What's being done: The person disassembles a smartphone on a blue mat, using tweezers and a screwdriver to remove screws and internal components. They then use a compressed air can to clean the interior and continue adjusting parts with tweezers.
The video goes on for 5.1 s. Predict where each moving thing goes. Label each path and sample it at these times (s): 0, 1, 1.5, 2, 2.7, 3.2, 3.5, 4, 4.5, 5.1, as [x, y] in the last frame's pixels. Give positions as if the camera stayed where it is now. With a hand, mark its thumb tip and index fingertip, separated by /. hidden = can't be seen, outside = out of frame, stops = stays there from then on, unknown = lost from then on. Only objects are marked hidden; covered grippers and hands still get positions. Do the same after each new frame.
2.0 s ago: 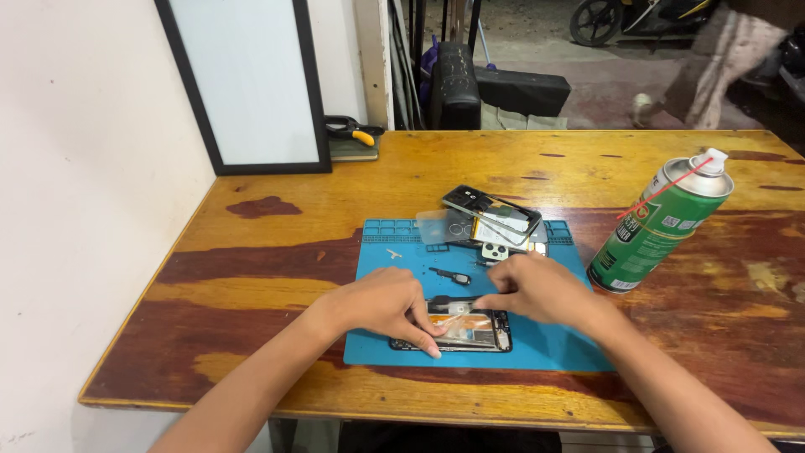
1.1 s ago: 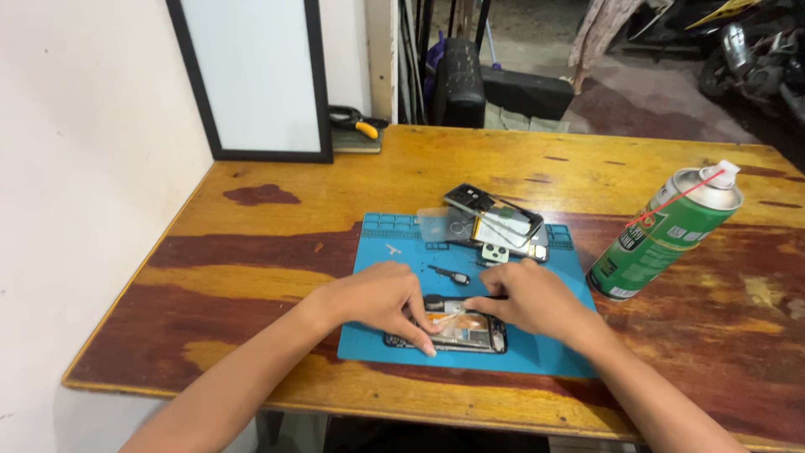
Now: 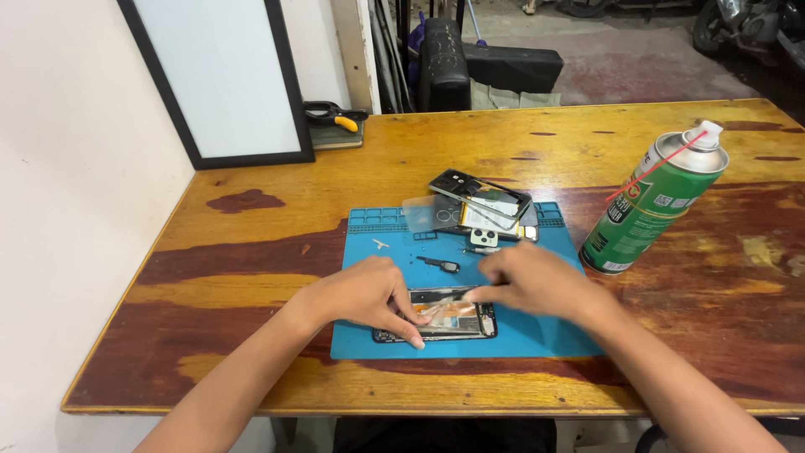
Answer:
small scrap of grey adhesive tape: [460, 297] [428, 273] [452, 272] stops
right hand: [466, 306]/[506, 295] [463, 271]/[486, 281] [492, 261]/[523, 266] [499, 248]/[511, 252] [466, 287]/[470, 276] [496, 222]/[500, 217] [493, 245]/[497, 222] [491, 245]/[488, 235] [465, 253]/[464, 248] [479, 243]/[487, 246]

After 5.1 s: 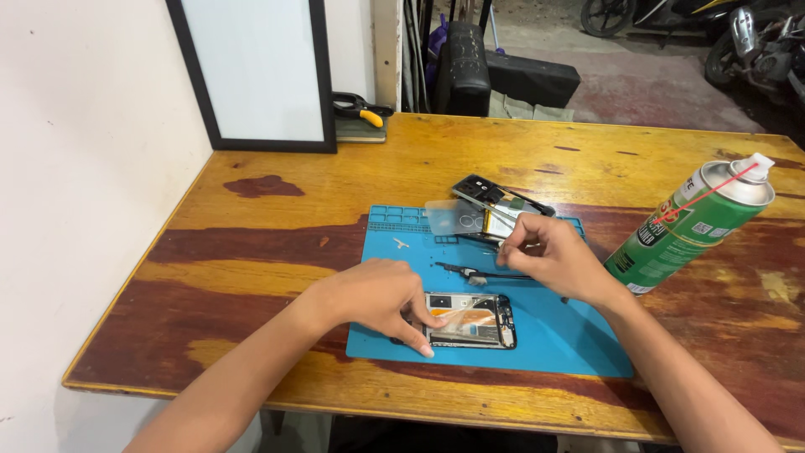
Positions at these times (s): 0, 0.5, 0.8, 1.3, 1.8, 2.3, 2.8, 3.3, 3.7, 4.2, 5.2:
left hand: [424, 359]/[434, 329] [424, 362]/[437, 329] [415, 368]/[436, 329] stops
right hand: [507, 251]/[515, 255] [506, 254]/[504, 254] [497, 261]/[511, 263] [459, 294]/[455, 289] [479, 318]/[460, 292] [482, 322]/[462, 302] [470, 323]/[459, 304] [471, 321]/[459, 303] [468, 319]/[459, 303] [467, 325]/[467, 317] [471, 319]/[456, 301]

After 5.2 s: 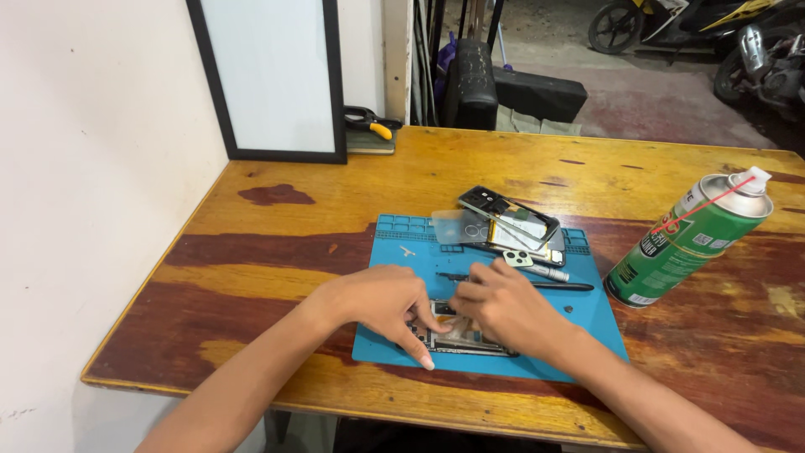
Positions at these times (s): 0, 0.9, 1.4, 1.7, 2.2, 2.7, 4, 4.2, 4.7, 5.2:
right hand: [475, 324]/[460, 305] [466, 300]/[471, 297] [477, 308]/[477, 295] [475, 329]/[459, 304] [470, 314]/[454, 302] [469, 329]/[449, 302] [450, 321]/[442, 306] [447, 318]/[441, 303] [456, 314]/[439, 293] [449, 303]/[441, 291]

